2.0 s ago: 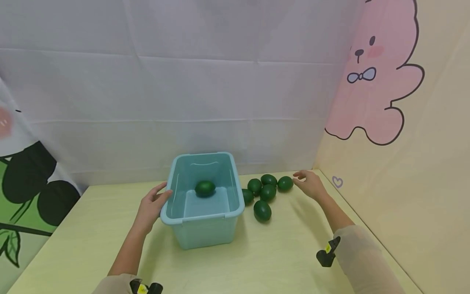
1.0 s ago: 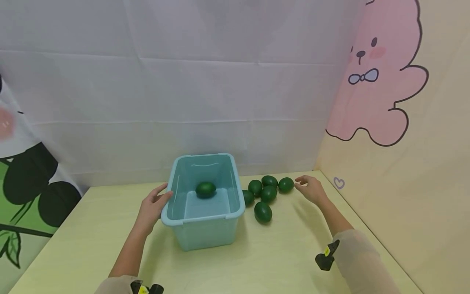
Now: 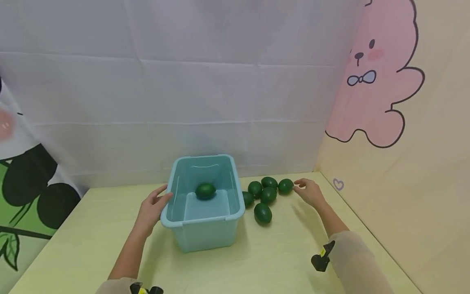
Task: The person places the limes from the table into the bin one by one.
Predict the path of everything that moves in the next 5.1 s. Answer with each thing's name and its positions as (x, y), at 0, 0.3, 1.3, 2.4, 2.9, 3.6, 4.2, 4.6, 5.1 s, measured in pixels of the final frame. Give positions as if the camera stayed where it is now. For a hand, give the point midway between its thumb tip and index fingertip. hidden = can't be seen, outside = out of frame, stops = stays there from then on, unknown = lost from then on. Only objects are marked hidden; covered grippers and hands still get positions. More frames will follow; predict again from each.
right hand: (287, 184) (287, 184) (285, 186) (286, 187) (284, 186) (279, 185) stops

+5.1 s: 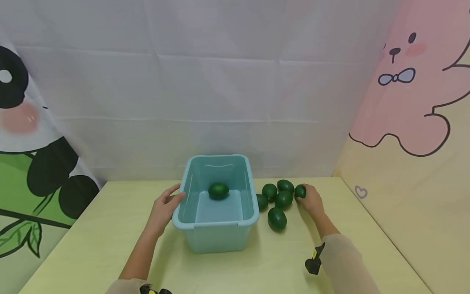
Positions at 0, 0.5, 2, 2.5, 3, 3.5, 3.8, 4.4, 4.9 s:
dark green lime: (301, 192) (303, 197) (305, 181) (298, 176) (287, 173) (270, 172) (264, 171) (254, 173) (247, 174)
right hand: (294, 190) (296, 194) (297, 179) (291, 174) (278, 171) (260, 171) (255, 170) (246, 172) (237, 173)

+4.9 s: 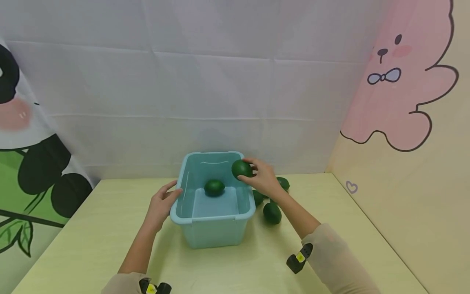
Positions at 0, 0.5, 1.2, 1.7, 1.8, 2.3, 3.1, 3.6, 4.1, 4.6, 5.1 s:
dark green lime: (242, 170) (233, 171) (220, 178) (217, 181) (216, 183) (203, 196) stops
right hand: (233, 169) (224, 170) (211, 176) (208, 179) (207, 180) (208, 179) (231, 164) (255, 167) (271, 177) (275, 187) (273, 189)

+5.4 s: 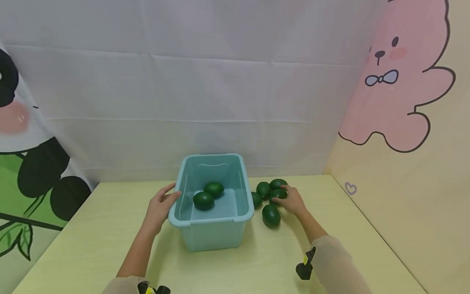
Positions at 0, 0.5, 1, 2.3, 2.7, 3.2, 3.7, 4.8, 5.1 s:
dark green lime: (278, 197) (278, 196) (278, 196) (281, 177) (276, 173) (266, 171) (256, 170) (230, 178) (225, 180)
right hand: (271, 192) (270, 193) (271, 193) (272, 175) (267, 171) (257, 169) (247, 169) (221, 177) (215, 179)

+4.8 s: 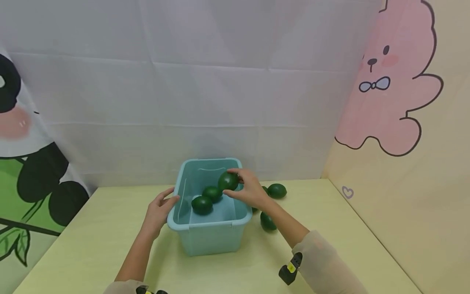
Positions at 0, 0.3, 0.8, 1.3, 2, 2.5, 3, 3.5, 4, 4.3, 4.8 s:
dark green lime: (228, 182) (223, 184) (218, 193) (209, 205) (207, 214) (199, 219) stops
right hand: (219, 181) (214, 183) (207, 192) (199, 204) (200, 209) (201, 202) (204, 196) (211, 192) (220, 189) (224, 187) (236, 184)

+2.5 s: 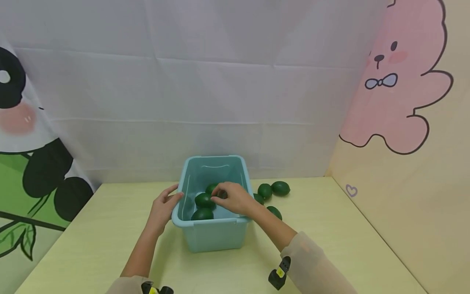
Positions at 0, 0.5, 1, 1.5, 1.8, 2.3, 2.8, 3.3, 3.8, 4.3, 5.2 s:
right hand: (205, 198) (208, 193) (215, 189) (223, 186) (228, 184) (240, 181) (253, 188) (264, 198) (266, 206) (263, 211) (264, 201)

